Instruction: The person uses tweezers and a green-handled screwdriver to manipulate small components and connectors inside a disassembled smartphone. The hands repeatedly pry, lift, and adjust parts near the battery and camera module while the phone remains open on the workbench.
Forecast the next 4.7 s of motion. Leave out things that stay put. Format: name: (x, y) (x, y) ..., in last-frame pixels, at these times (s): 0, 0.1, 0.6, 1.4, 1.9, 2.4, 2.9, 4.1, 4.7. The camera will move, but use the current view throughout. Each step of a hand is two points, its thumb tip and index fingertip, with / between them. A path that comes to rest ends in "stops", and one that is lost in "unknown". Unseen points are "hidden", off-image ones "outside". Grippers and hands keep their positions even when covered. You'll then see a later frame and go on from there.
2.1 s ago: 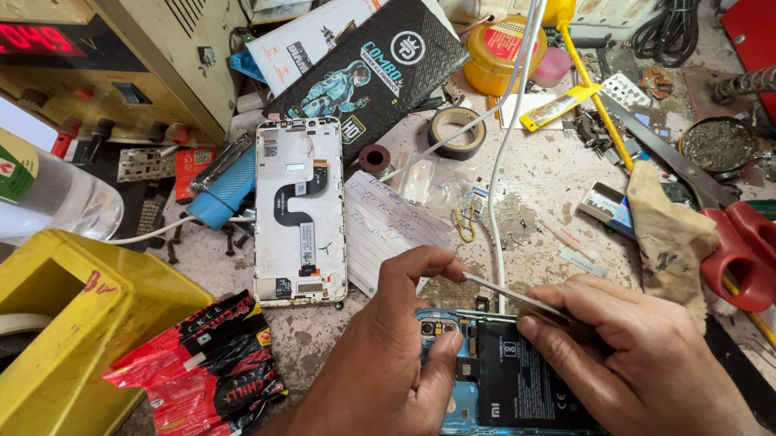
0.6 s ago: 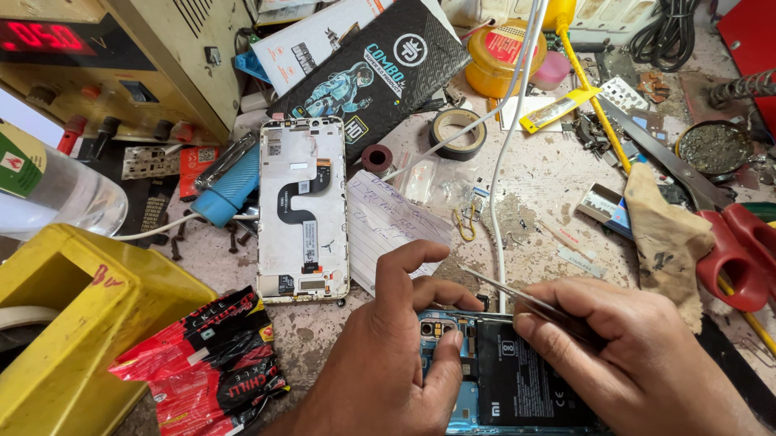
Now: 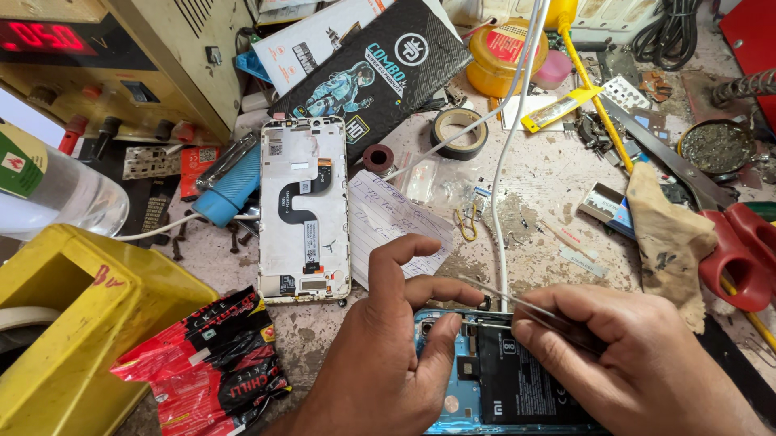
metal tweezers: (533, 309) (534, 307) (545, 306) (538, 305) (528, 314) (516, 324) (511, 328) (507, 314) (501, 314)
left hand: (455, 323)/(434, 249) (457, 321)/(436, 253) (464, 316)/(456, 302) (462, 316)/(451, 305) (424, 337)/(430, 247) (429, 333)/(427, 246) (448, 327)/(431, 249) (447, 323)/(431, 246) (451, 338)/(434, 241)
right hand: (529, 340)/(525, 318) (529, 339)/(523, 313) (540, 333)/(539, 296) (540, 334)/(540, 290) (538, 340)/(535, 295) (533, 348)/(527, 302) (528, 352)/(520, 306) (531, 340)/(515, 297) (527, 335)/(509, 301)

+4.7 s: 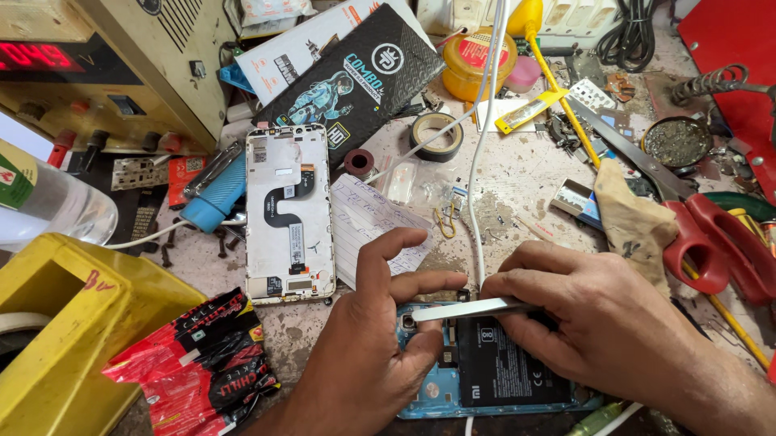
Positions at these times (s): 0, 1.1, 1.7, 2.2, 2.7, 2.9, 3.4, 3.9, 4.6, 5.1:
metal tweezers: (485, 306) (482, 306) (482, 307) (483, 309) (493, 301) (588, 254) (610, 253) (609, 302) stops
open blue smartphone with black battery: (497, 360) (492, 360) (490, 359) (492, 359) (493, 359) (494, 359) (491, 362) (493, 370) stops
left hand: (437, 331)/(417, 238) (437, 338)/(412, 233) (439, 315)/(418, 237) (437, 313)/(429, 238) (424, 319)/(425, 233) (422, 322)/(429, 239) (419, 329)/(425, 251) (422, 339)/(426, 262) stops
right hand: (510, 326)/(492, 294) (506, 325)/(488, 293) (508, 326)/(491, 293) (505, 328)/(487, 295) (508, 316)/(490, 290) (558, 274)/(533, 264) (540, 310)/(537, 277) (536, 336)/(542, 313) stops

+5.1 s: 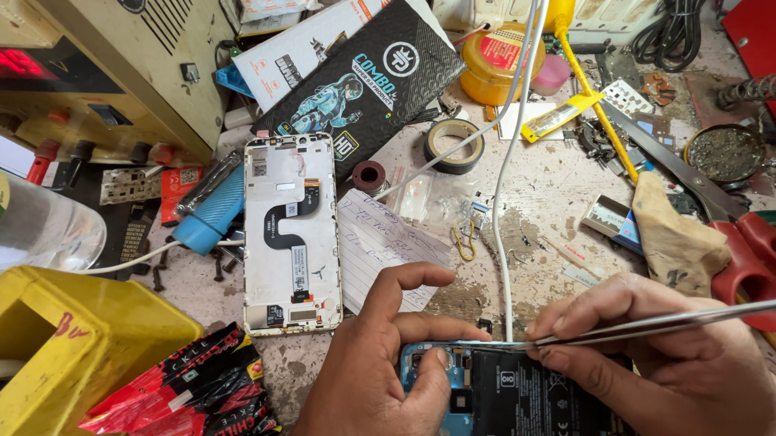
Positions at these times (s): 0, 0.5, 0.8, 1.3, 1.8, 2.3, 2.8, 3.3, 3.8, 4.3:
metal tweezers: (649, 325) (651, 324) (644, 343) (645, 339) (646, 333) (637, 341) (633, 325) (654, 302) stops
left hand: (436, 360)/(443, 279) (437, 360)/(443, 280) (437, 360)/(444, 279) (435, 360)/(441, 281) (460, 351)/(468, 345) (459, 352)/(460, 322) (463, 352)/(465, 339) (466, 351)/(470, 340) (465, 349)/(460, 308) (460, 351)/(461, 317)
right hand: (561, 361)/(571, 333) (563, 361)/(574, 332) (555, 371)/(568, 345) (551, 369)/(565, 344) (552, 367)/(565, 341) (546, 370)/(551, 342) (542, 357)/(542, 330) (559, 343)/(564, 316) (552, 350)/(559, 322) (551, 349)/(559, 321)

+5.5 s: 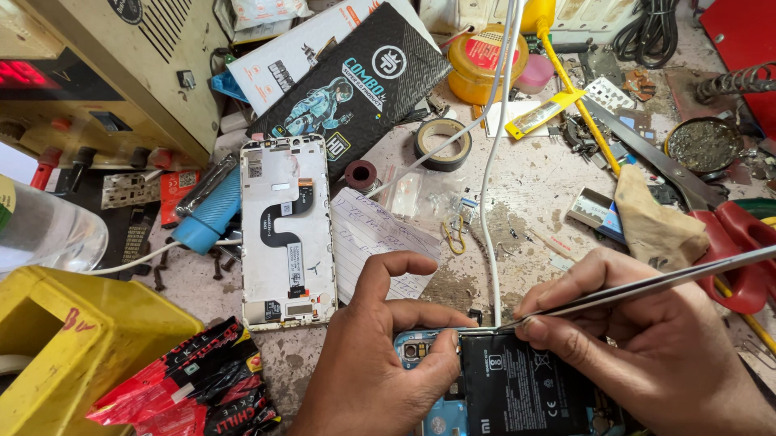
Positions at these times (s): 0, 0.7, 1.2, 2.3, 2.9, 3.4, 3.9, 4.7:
metal tweezers: (637, 288) (637, 286) (622, 277) (596, 268) (600, 267) (604, 267) (609, 269) (614, 268)
left hand: (455, 342)/(457, 320) (452, 343)/(439, 287) (446, 343)/(435, 287) (445, 332)/(480, 238) (440, 332)/(476, 230) (439, 335)/(481, 225) (441, 348)/(479, 231) (452, 351)/(478, 234)
right hand: (546, 331)/(545, 305) (542, 333)/(546, 308) (537, 333)/(541, 305) (510, 323)/(508, 298) (510, 323)/(510, 296) (511, 324)/(512, 299) (517, 329)/(522, 302) (523, 331)/(524, 302)

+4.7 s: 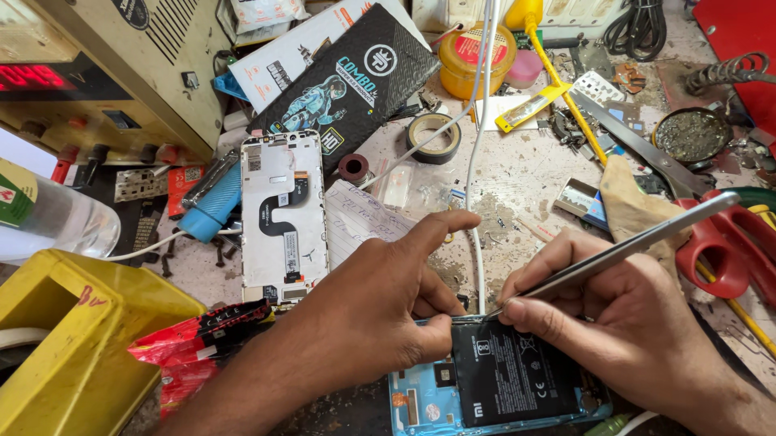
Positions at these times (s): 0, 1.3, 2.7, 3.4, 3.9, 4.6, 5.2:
metal tweezers: (609, 257) (614, 274) (682, 191) (598, 236) (562, 278) (651, 202) (692, 171)
left hand: (445, 334)/(472, 224) (441, 336)/(481, 227) (413, 344)/(468, 233) (422, 336)/(456, 239) (423, 338)/(459, 239) (429, 334)/(466, 240) (437, 333)/(467, 244)
right hand: (519, 319)/(521, 291) (511, 331)/(515, 304) (619, 266)/(600, 253) (575, 277)/(563, 268) (550, 309)/(538, 298) (611, 235)/(558, 248) (658, 194)/(693, 147)

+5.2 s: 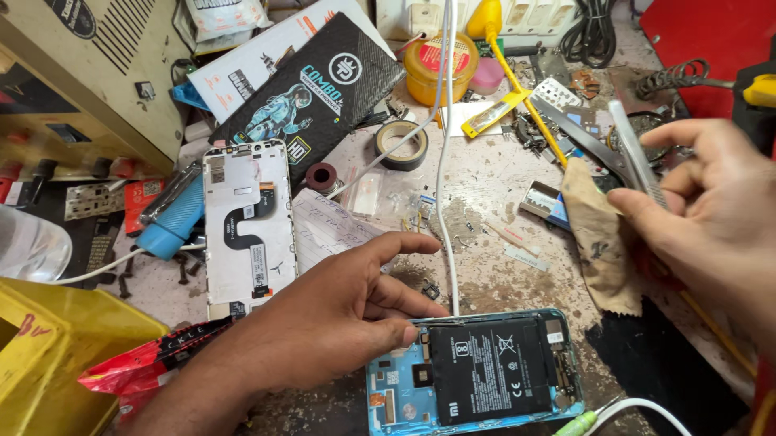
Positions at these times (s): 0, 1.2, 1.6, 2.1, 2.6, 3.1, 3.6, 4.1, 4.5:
metal tweezers: (643, 170) (613, 195) stops
green-handled screwdriver: hidden outside (566, 359) (585, 268) (577, 306) (569, 314) (510, 355) (510, 357) (590, 349)
left hand: (410, 338)/(438, 247) (409, 328)/(443, 234) (411, 333)/(450, 236) (410, 352)/(449, 250) (418, 367)/(453, 247) (419, 367)/(454, 245) (412, 358)/(455, 240) (420, 356)/(450, 241) (409, 352)/(450, 247)
right hand: (614, 192)/(643, 147) outside/(550, 413) outside/(554, 427) (545, 307)/(555, 266) (526, 347)/(544, 315) (521, 356)/(537, 326) (514, 387)/(530, 364) (511, 386)/(526, 359) (514, 353)/(537, 341)

